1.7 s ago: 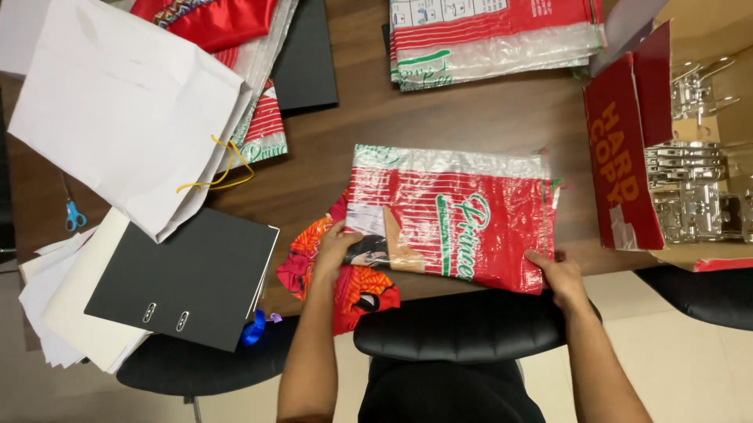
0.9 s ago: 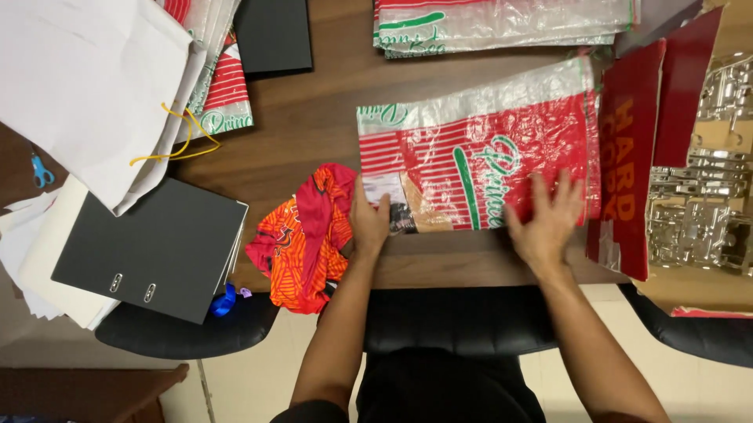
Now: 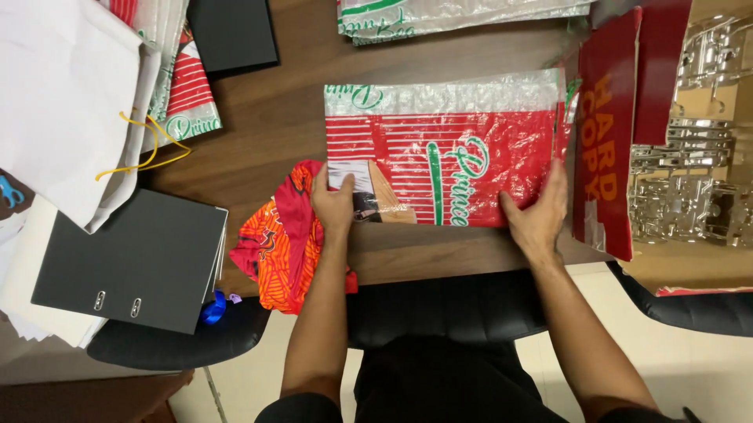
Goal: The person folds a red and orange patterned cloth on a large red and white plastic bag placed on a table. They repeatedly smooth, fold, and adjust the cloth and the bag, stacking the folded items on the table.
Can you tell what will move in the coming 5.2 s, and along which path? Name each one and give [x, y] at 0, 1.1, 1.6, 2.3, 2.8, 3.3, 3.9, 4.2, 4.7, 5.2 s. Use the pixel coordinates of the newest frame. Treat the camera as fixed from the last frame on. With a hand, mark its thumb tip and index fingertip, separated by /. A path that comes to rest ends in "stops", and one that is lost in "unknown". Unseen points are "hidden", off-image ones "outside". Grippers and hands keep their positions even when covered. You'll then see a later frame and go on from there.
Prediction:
red and white plastic rice sack: [445, 150] [434, 216] [429, 225] [432, 222] [434, 214] [435, 223] [430, 229] [435, 242] [429, 167] outside
left hand: [349, 177]/[326, 160] [332, 231]/[326, 228] [335, 245]/[314, 212] [387, 234]/[370, 194] [393, 228]/[377, 190] [392, 233]/[375, 195] [332, 241]/[318, 226] [323, 247]/[320, 241] [300, 217]/[294, 190] outside
right hand: [503, 194]/[558, 157] [508, 249]/[539, 238] [494, 262]/[539, 239] [436, 251]/[460, 223] [446, 230]/[466, 203] [447, 204]/[477, 173] [509, 260]/[543, 249] [523, 283]/[526, 267] [567, 203]/[596, 170] outside

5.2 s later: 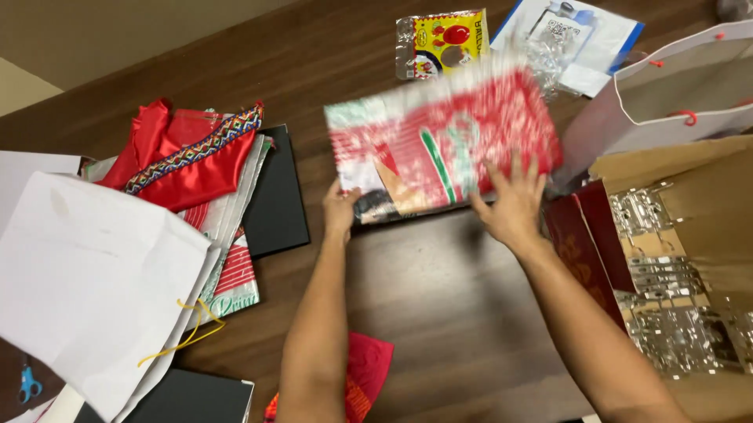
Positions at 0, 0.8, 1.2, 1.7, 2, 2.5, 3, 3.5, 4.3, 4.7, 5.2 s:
red and white plastic rice sack: [445, 143] [466, 115] stops
red and white plastic rice sack: [218, 211] [218, 211] [218, 211] [218, 211] [231, 185] [185, 184] [253, 298] [354, 390] [426, 410] [458, 367] [459, 330]
white paper bag with yellow handles: [94, 288] [94, 288] [94, 288] [94, 288] [94, 288] [94, 288] [146, 287] [134, 281] [121, 265] stops
left hand: [355, 185]/[350, 171] [443, 389]/[442, 388] [349, 392]/[350, 383] outside/[280, 422] outside/[278, 422] outside [197, 375]/[193, 351] [205, 345]/[202, 339] outside outside [339, 422]/[319, 407]
right hand: [470, 194]/[487, 157] [446, 353]/[448, 329] [391, 359]/[387, 342] [266, 261]/[265, 257] [246, 227]/[251, 235] [191, 238]/[196, 223] [283, 354]/[289, 332] outside outside outside [616, 422]/[641, 377]

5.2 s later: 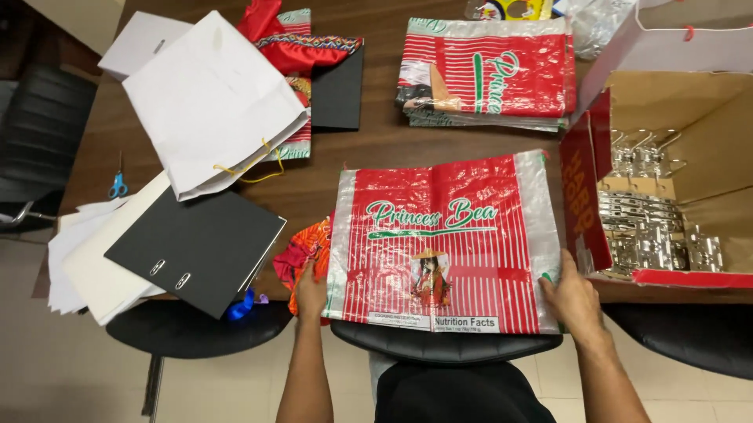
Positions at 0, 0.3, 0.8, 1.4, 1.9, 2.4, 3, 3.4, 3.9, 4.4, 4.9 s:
red and white plastic rice sack: [438, 249] [437, 243] [424, 223] stops
red and orange patterned cloth: [301, 258] [307, 266] [293, 235] [392, 259] [379, 253] [378, 210] [374, 183] [336, 171] [370, 206] [368, 216] [326, 217]
left hand: [322, 274]/[310, 259] [323, 281]/[312, 276] [244, 233]/[250, 232] [398, 263]/[377, 235] [417, 256]/[401, 225] [418, 219]/[414, 192] [411, 186]/[411, 166] [366, 170]/[359, 151] [399, 220]/[406, 201] [403, 228]/[412, 213] [352, 210]/[346, 195]
right hand: [540, 280]/[566, 249] [531, 282]/[550, 249] [526, 274]/[539, 246] [501, 273]/[519, 247] [444, 248]/[449, 220] [426, 250]/[434, 222] [421, 252]/[432, 225] [417, 248]/[428, 218] [422, 250]/[431, 221] [434, 250]/[437, 225] [420, 245]/[431, 213]

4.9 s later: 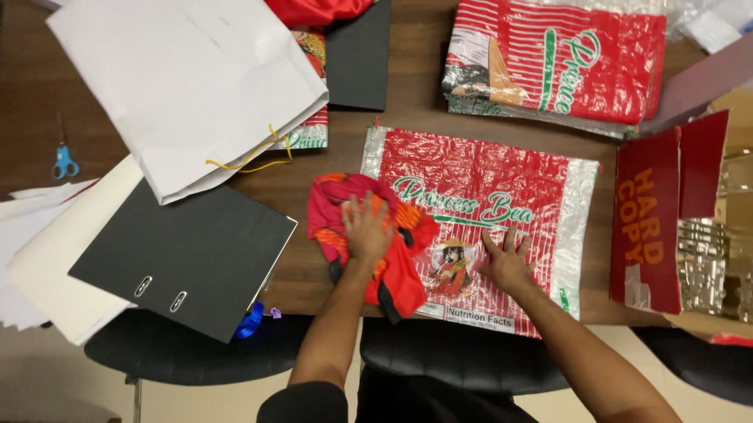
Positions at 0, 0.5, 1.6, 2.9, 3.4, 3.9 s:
red and orange patterned cloth: [371, 241] [409, 278] [379, 296] [502, 289] [464, 274] [494, 265]
left hand: [392, 221]/[384, 200] [435, 271]/[418, 246] [401, 279]/[368, 262] [535, 307]/[527, 279] [488, 272]/[471, 247] [521, 256]/[514, 232]
right hand: [470, 268]/[483, 229] [483, 264]/[493, 227] [531, 307]/[526, 256] [574, 268]/[580, 238] [550, 286]/[557, 253] [551, 302]/[553, 260]

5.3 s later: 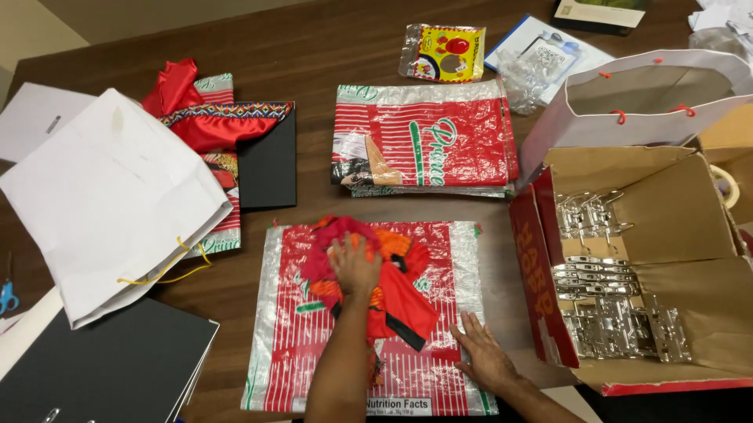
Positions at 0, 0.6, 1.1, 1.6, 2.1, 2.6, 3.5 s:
red and orange patterned cloth: [367, 276] [456, 275] [354, 315] [441, 311] [380, 324] [399, 325] [385, 359]
left hand: [379, 254]/[360, 236] [480, 280]/[482, 254] [360, 291]/[342, 274] [468, 303]/[468, 277] [394, 304]/[379, 284] [414, 307]/[403, 284] [409, 364]/[399, 337]
right hand: [456, 366]/[454, 322] [459, 357]/[462, 327] [461, 366]/[458, 322] [466, 360]/[465, 335] [463, 362]/[461, 319] [463, 337]/[470, 297] [449, 319]/[463, 289]

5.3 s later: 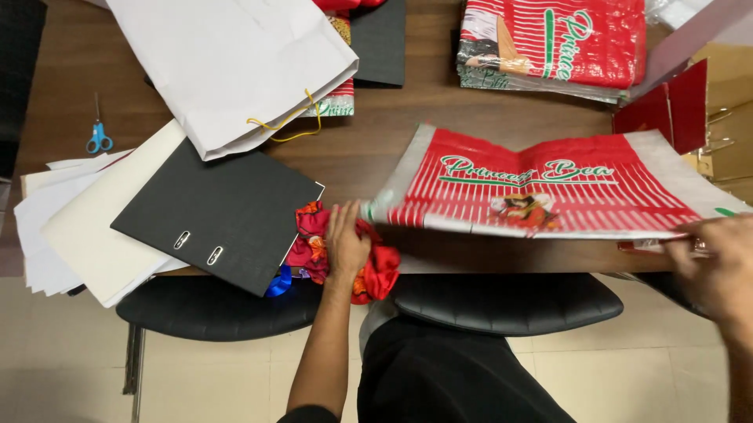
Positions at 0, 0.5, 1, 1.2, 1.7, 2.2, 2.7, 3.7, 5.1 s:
red and white plastic rice sack: [541, 186] [540, 194] [538, 202] [492, 193] [486, 179] stops
red and orange patterned cloth: [341, 250] [340, 249] [340, 249] [340, 249] [351, 247] [456, 163] [471, 162] [487, 81] [476, 93]
left hand: [361, 233]/[353, 202] [407, 220]/[365, 169] [400, 189]/[398, 186] [381, 188]/[372, 185] [360, 244]/[354, 228] [415, 203]/[406, 176] [476, 214]/[464, 185] [473, 139]/[448, 104] [477, 137]/[457, 120]

